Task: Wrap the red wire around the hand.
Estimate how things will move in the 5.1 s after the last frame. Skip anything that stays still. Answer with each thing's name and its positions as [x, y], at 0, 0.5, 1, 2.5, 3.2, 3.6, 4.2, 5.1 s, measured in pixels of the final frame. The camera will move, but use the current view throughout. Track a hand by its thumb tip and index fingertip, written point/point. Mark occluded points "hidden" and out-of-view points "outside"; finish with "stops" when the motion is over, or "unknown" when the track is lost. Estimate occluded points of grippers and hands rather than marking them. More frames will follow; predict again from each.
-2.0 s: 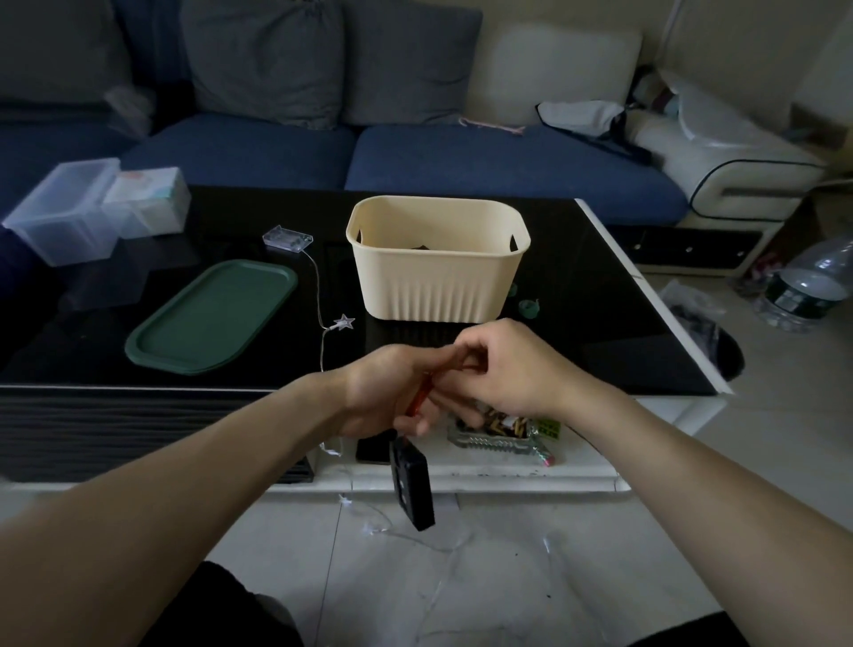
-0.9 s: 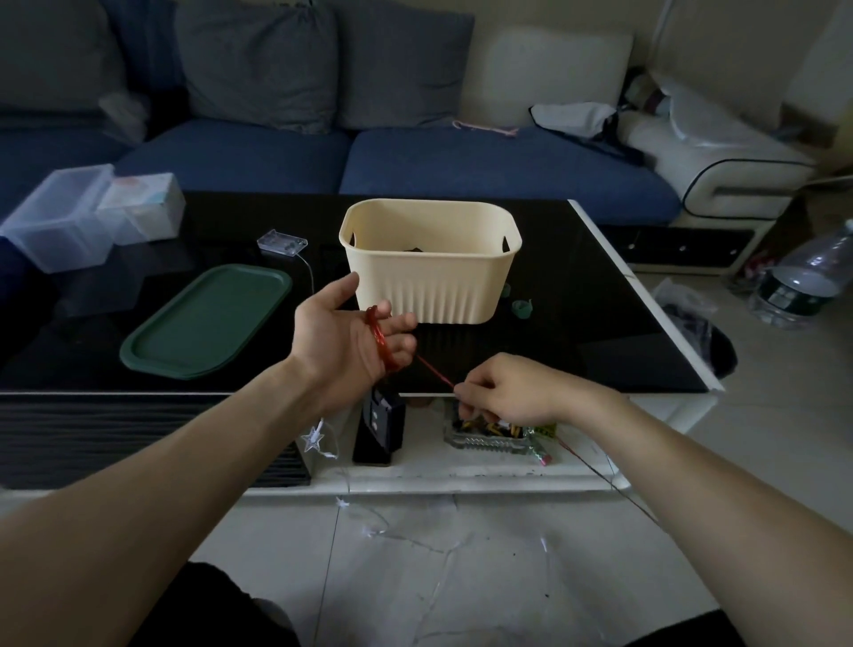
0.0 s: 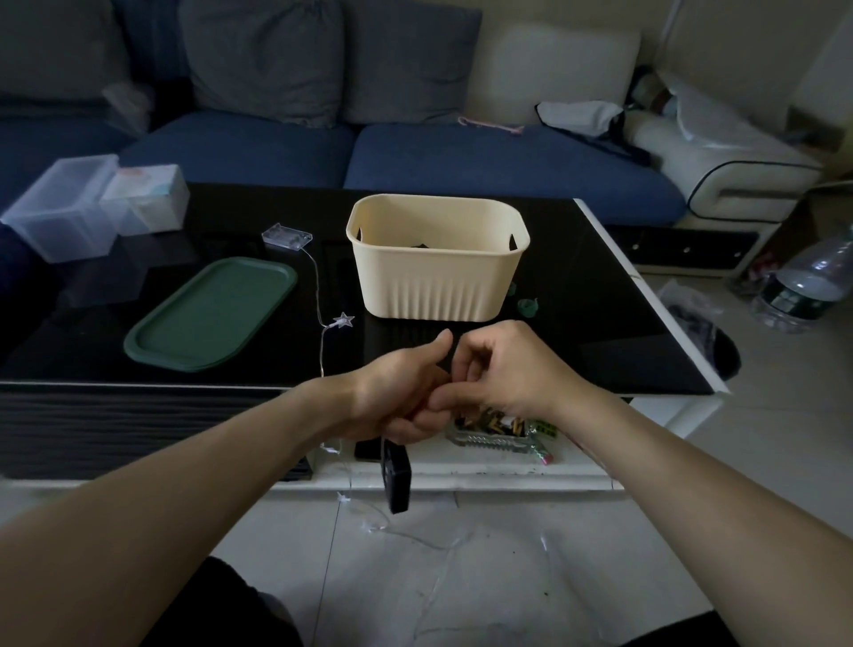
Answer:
red wire string lights with yellow gourd bulbs and black box: [397, 467] [446, 379] [378, 326] [447, 373] [389, 345] [416, 382] [436, 408] [404, 334]
left hand: [451, 330]/[466, 419] [442, 346]/[429, 368] [374, 281]/[412, 295] [441, 340]/[448, 359] [372, 285]/[402, 298] [441, 329]/[446, 365] [446, 391]/[454, 440] [376, 297]/[379, 310]
right hand: [428, 405]/[458, 386] [471, 355]/[476, 361] [472, 375]/[481, 404] [478, 371]/[479, 392] [435, 412]/[439, 434] [420, 392]/[418, 408] [472, 400]/[487, 396] [479, 392]/[492, 423]

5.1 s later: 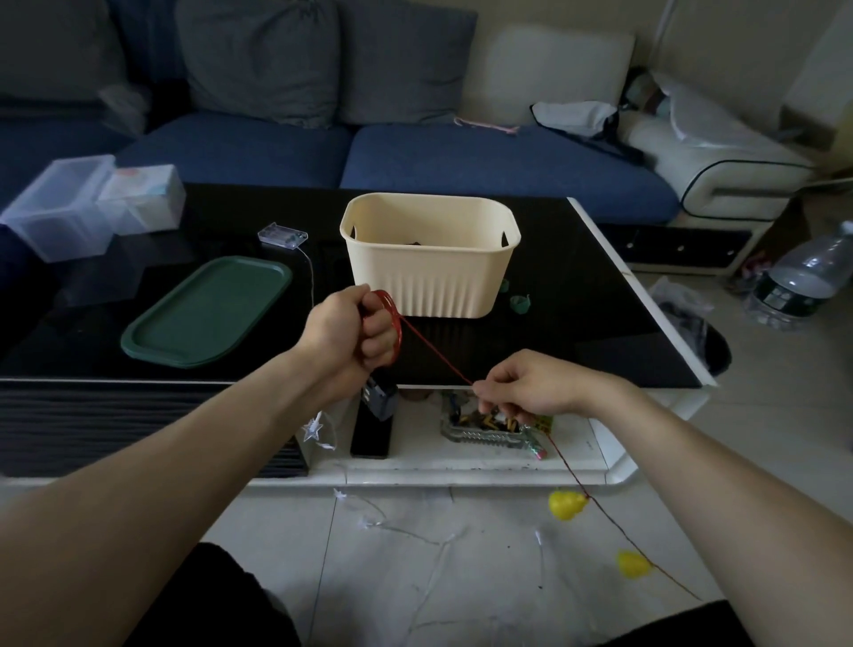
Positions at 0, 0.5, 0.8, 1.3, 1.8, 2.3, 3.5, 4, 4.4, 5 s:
red wire string lights with yellow gourd bulbs and black box: [396, 328] [408, 364] [415, 400] [428, 415] [411, 341] [380, 336] [428, 412] [424, 360] [400, 356] [416, 394]
left hand: [369, 292]/[371, 304] [427, 312]/[439, 344] [460, 352]/[477, 392] [450, 366]/[440, 413] [395, 300]/[391, 320] [379, 278]/[405, 298] [441, 385]/[428, 425] [409, 324]/[402, 337] [400, 313]/[414, 325] [446, 346]/[457, 381]
right hand: [471, 385]/[483, 415] [416, 412]/[426, 424] [431, 385]/[444, 385] [460, 387]/[466, 387] [466, 365]/[493, 406] [445, 406]/[470, 439] [445, 394]/[439, 386] [481, 354]/[494, 387] [437, 392]/[457, 427] [429, 395]/[428, 405]

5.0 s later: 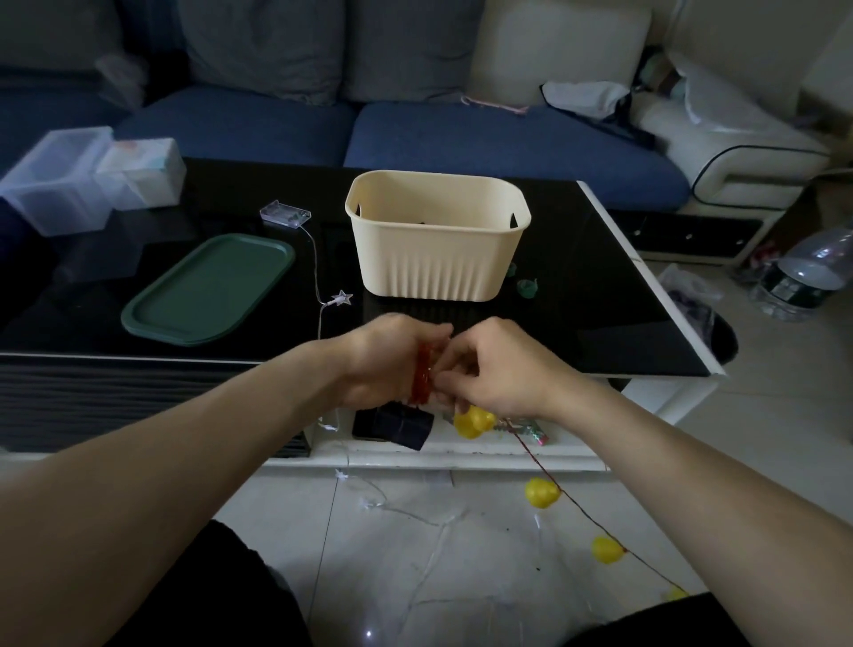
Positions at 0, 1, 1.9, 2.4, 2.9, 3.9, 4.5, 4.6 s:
red wire string lights with yellow gourd bulbs and black box: [421, 376] [433, 375] [431, 368] [421, 331] [396, 322] [436, 393] [446, 392] [449, 390]
left hand: [453, 328]/[464, 364] [440, 327]/[433, 352] [445, 317]/[462, 353] [400, 276]/[401, 291] [360, 271]/[367, 283] [473, 345]/[484, 398] [448, 351]/[433, 374] [450, 350]/[439, 380]
right hand: [435, 377]/[434, 387] [459, 393]/[459, 379] [459, 347]/[452, 368] [473, 361]/[481, 386] [488, 358]/[493, 393] [449, 373]/[460, 382] [492, 342]/[525, 355] [494, 328]/[525, 337]

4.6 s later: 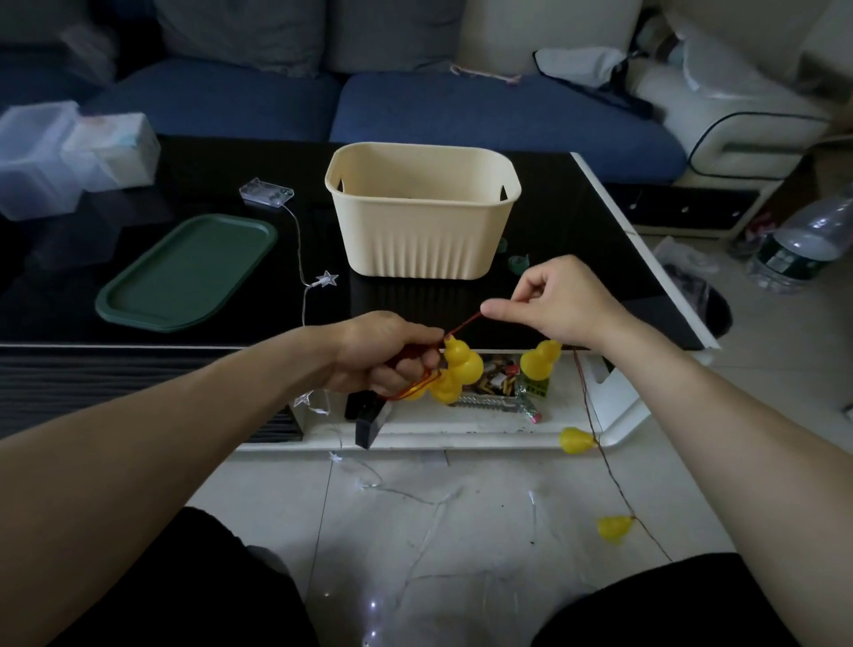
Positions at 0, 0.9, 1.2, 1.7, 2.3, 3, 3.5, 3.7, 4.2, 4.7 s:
red wire string lights with yellow gourd bulbs and black box: [437, 371] [447, 348] [417, 323] [410, 333] [434, 376] [415, 376] [419, 347] [413, 337] [410, 329] [411, 337]
left hand: [438, 330]/[427, 361] [434, 287]/[455, 323] [413, 276]/[442, 294] [437, 315]/[445, 311] [464, 318]/[451, 376] [434, 330]/[423, 371] [417, 297]/[391, 318] [400, 283]/[388, 304] [410, 261]/[415, 280] [434, 285]/[434, 309]
right hand: [483, 306]/[515, 314] [503, 273]/[525, 294] [468, 316]/[473, 351] [430, 361]/[423, 384] [443, 332]/[454, 332] [464, 340]/[480, 337] [467, 327]/[505, 360] [460, 326]/[474, 357] [434, 341]/[455, 364] [420, 345]/[434, 324]

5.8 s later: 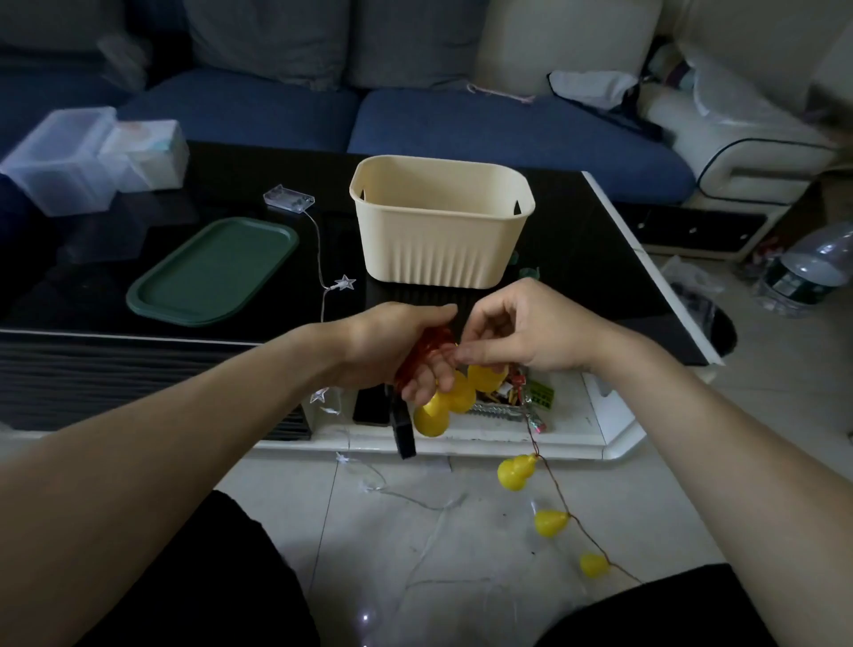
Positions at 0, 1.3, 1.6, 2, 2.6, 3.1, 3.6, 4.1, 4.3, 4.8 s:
red wire string lights with yellow gourd bulbs and black box: [436, 367] [445, 370] [450, 359] [459, 365] [468, 383] [465, 394] [415, 414] [389, 389] [410, 392] [432, 375]
left hand: [453, 309]/[456, 367] [452, 319]/[455, 348] [456, 307]/[455, 334] [465, 307]/[460, 342] [463, 319]/[463, 353] [461, 327]/[458, 351] [435, 359]/[417, 387] [400, 340]/[386, 354] [407, 330]/[398, 348] [428, 301]/[424, 324]
right hand: [451, 354]/[460, 350] [456, 327]/[445, 319] [466, 319]/[455, 313] [474, 324]/[463, 310] [474, 333]/[463, 324] [470, 345]/[463, 333] [471, 437]/[462, 402] [532, 381]/[554, 397] [522, 382]/[531, 392] [468, 392]/[471, 391]

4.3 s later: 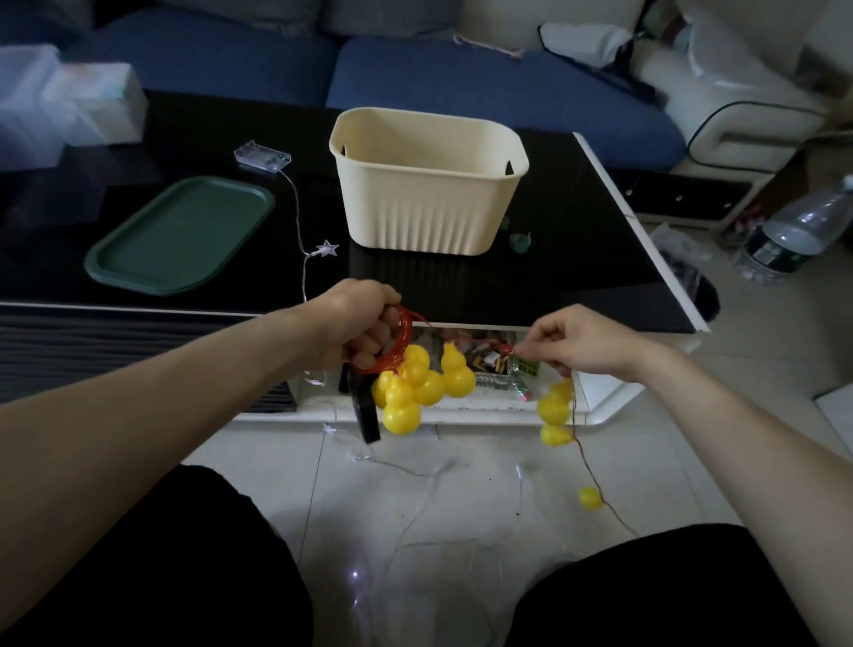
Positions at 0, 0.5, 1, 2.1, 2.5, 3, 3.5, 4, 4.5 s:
red wire string lights with yellow gourd bulbs and black box: [399, 363] [421, 345] [440, 361] [435, 380] [440, 388] [435, 378] [401, 349] [430, 333] [442, 390]
left hand: [394, 298]/[385, 316] [416, 267]/[412, 291] [458, 305]/[467, 327] [456, 319]/[434, 353] [451, 321]/[434, 350] [444, 309]/[421, 328] [391, 289]/[394, 303] [423, 266]/[438, 287] [464, 324]/[464, 365]
right hand: [513, 351]/[521, 361] [459, 361]/[461, 361] [444, 364]/[443, 372] [458, 347]/[466, 337] [452, 330]/[465, 335] [467, 326]/[514, 348] [486, 349]/[494, 372] [440, 386]/[446, 404] [442, 369]/[450, 383]

